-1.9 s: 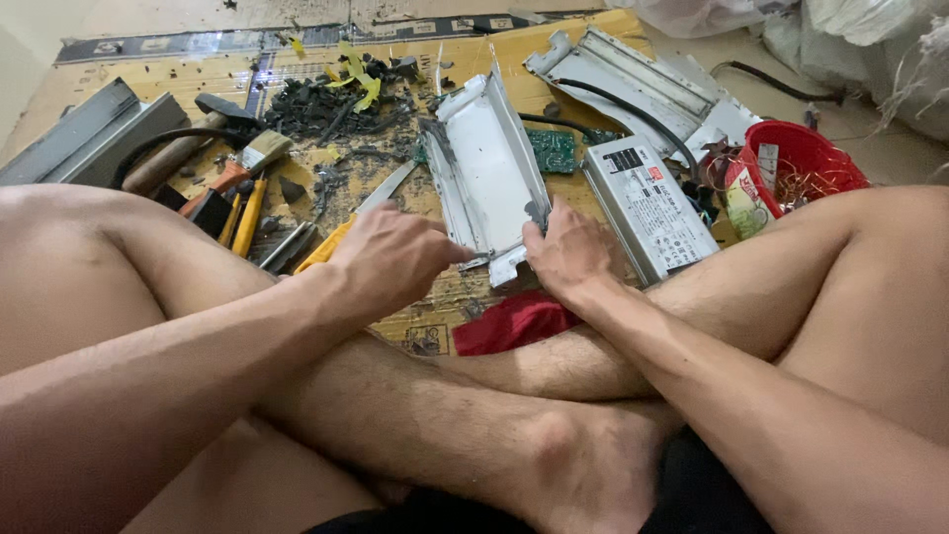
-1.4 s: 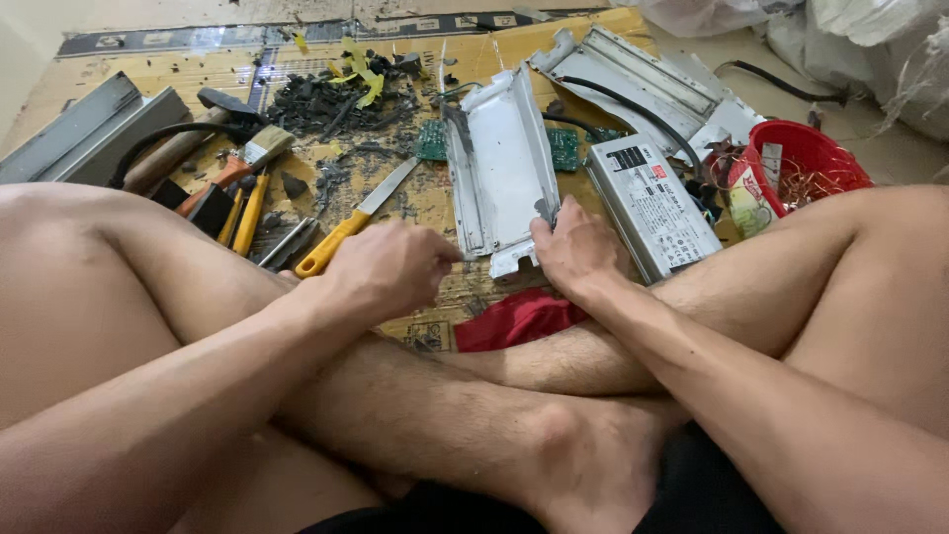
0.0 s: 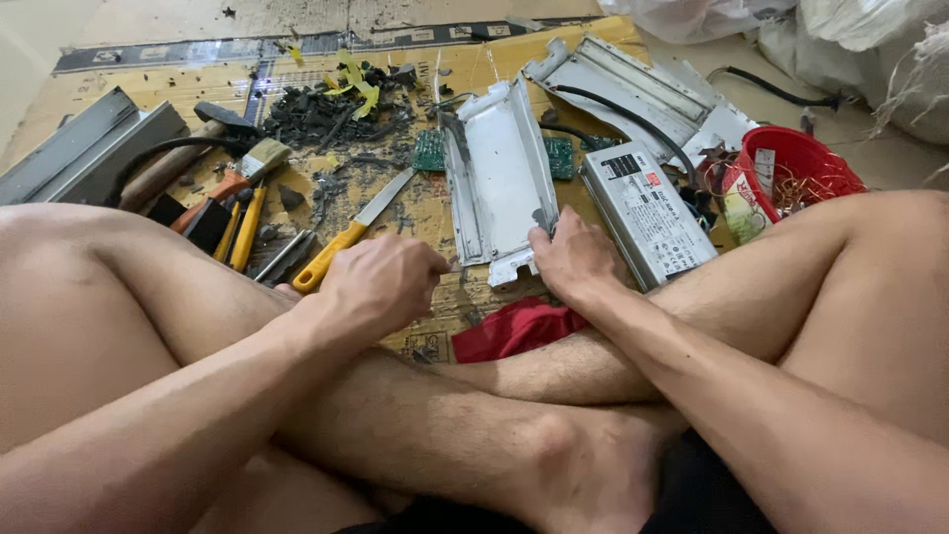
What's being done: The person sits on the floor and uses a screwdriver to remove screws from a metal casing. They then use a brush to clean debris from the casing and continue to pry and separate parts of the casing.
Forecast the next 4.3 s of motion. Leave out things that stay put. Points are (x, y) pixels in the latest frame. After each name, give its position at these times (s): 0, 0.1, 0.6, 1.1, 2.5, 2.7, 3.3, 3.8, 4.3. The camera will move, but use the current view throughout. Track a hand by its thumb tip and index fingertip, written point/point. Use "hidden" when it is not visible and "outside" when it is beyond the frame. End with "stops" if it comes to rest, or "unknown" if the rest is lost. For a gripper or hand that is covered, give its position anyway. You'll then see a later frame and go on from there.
open metal casing with grey residue: (500, 175) (500, 177) (498, 177) (499, 177) (524, 174) stops
amber-handled screwdriver: (449, 267) (450, 266) (439, 269) (447, 260) (323, 293) stops
yellow-handled knife: (353, 231) (353, 231) (353, 231) (353, 231) (399, 240) (385, 253) stops
large yellow utility cutter: (248, 227) (248, 227) (248, 227) (248, 227) (248, 227) (248, 227) (248, 227) (258, 214) (351, 172)
dark steel hand tool: (286, 257) (286, 257) (286, 257) (286, 257) (286, 257) (286, 257) (286, 281) (310, 271) (310, 271)
left hand: (430, 277)/(436, 291) (436, 266)/(448, 270) (441, 272)/(456, 275) (439, 262)/(448, 269) (398, 233)/(387, 237) (315, 223)/(297, 226) (351, 243)/(342, 239) (291, 212)/(246, 191) (377, 192)/(373, 167)
right hand: (530, 236)/(554, 235) (531, 235)/(556, 234) (532, 233)/(558, 233) (533, 232)/(558, 230) (573, 238)/(593, 198) (579, 232)/(602, 197) (583, 222)/(594, 210) (571, 228)/(592, 205) (574, 227)/(583, 218)

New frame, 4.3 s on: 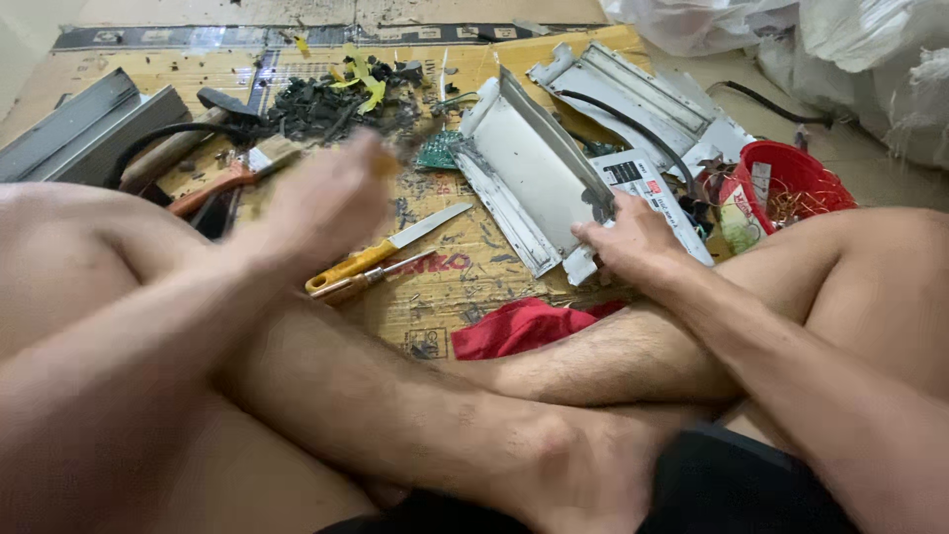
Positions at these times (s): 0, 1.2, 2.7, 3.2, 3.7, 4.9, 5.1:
large yellow utility cutter: (378, 163) (375, 267) (403, 259) (405, 263) (410, 254) (398, 259) (485, 221)
left hand: (386, 186)/(383, 161) (477, 246)/(443, 263) (480, 251)/(462, 264) (482, 251)/(467, 266) (488, 254)/(469, 261) (476, 254)/(456, 268) (472, 224)/(454, 251)
right hand: (578, 230)/(587, 221) (572, 226)/(585, 211) (567, 233)/(592, 226) (564, 232)/(595, 226) (566, 226)/(589, 225) (563, 234)/(593, 229) (561, 247)/(576, 234)

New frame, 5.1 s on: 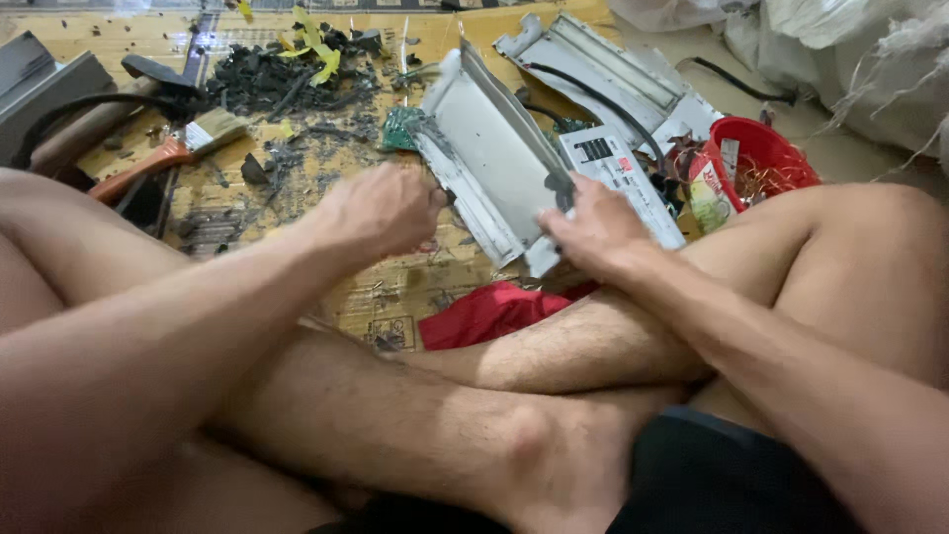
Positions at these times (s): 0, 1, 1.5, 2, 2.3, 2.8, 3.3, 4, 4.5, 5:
left hand: (436, 205)/(418, 235) (430, 203)/(405, 227) (426, 198)/(405, 216) (428, 206)/(410, 223) (431, 205)/(410, 221) (427, 193)/(405, 216) (422, 190)/(406, 215) (429, 196)/(404, 222) (423, 197)/(402, 220) (435, 191)/(406, 214)

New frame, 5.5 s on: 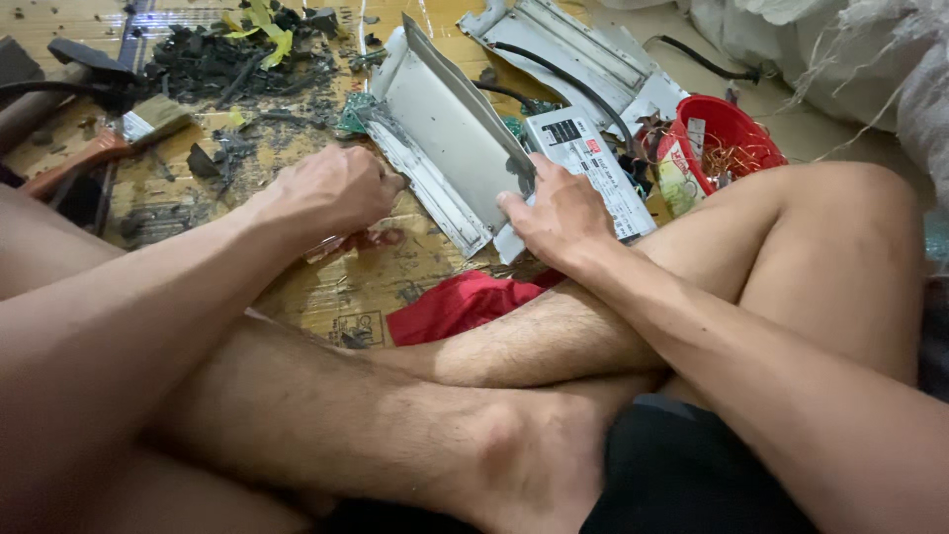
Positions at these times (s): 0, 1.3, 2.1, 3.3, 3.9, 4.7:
yellow-handled knife: hidden hidden (312, 189) (245, 191) (258, 199) (260, 197)
large yellow utility cutter: (396, 181) (271, 232) (144, 191) stops
left hand: (395, 191)/(375, 210) (415, 219)/(388, 237) (324, 212)/(319, 207) (379, 184)/(343, 207) (400, 200)/(361, 223) (390, 195)/(343, 227)

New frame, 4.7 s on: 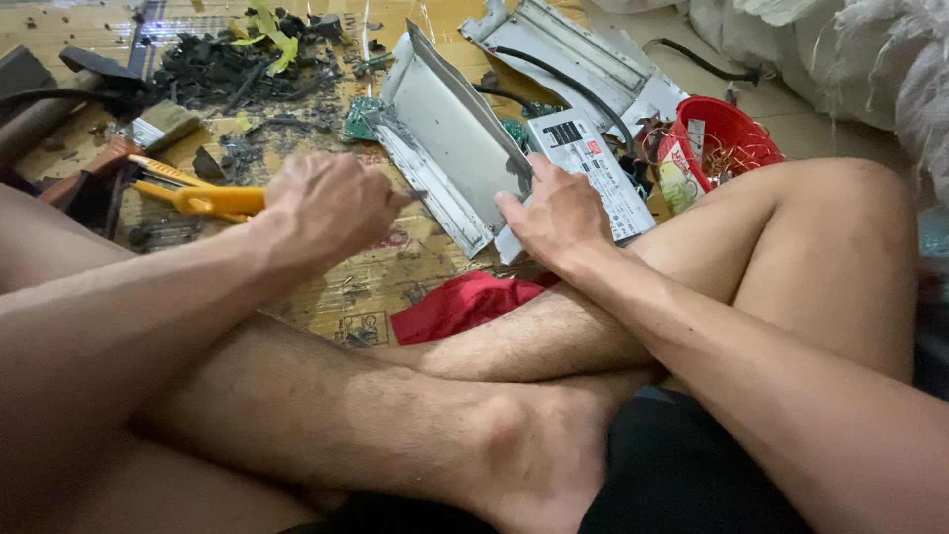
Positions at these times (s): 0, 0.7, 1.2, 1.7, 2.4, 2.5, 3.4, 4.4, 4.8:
yellow-handled knife: (267, 199) (264, 201) (265, 203) (266, 203) (269, 203) (261, 200) (249, 144) (153, 181) (153, 181)
large yellow utility cutter: (159, 193) (159, 193) (159, 193) (159, 193) (159, 193) (159, 193) hidden (247, 215) (331, 126)
left hand: (394, 196)/(348, 228) (390, 194)/(345, 231) (389, 193)/(344, 230) (393, 199)/(346, 231) (395, 192)/(355, 223) (380, 182)/(344, 217) (259, 165)/(224, 148) (265, 233)/(266, 226) (357, 147)/(338, 162)

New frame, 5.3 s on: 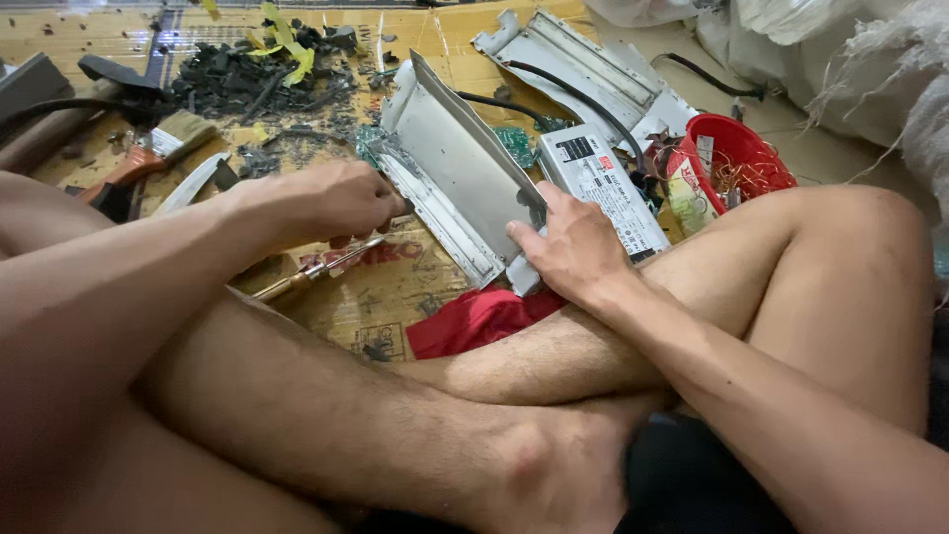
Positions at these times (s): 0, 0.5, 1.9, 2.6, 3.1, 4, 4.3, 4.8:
open metal casing with grey residue: (452, 169) (449, 169) (455, 168) (453, 172) (456, 175) (464, 164) stops
large yellow utility cutter: (400, 209) (399, 210) (276, 212) (405, 214) (357, 166) (228, 234) hidden hidden
orange-handled paintbrush: (148, 156) (148, 156) (148, 156) (148, 156) (148, 156) (202, 98) (441, 218) (408, 204)
left hand: (401, 194)/(395, 212) (395, 209)/(379, 232) (406, 215)/(374, 234) (410, 208)/(390, 230) (348, 168)/(344, 191) (188, 124)/(163, 127) (424, 226)/(416, 240) (393, 219)/(385, 226)
right hand: (507, 233)/(531, 227) (510, 234)/(532, 228) (517, 225)/(533, 221) (510, 234)/(527, 227) (513, 226)/(530, 218) (519, 209)/(535, 195) (515, 217)/(533, 216) (509, 220)/(529, 207)

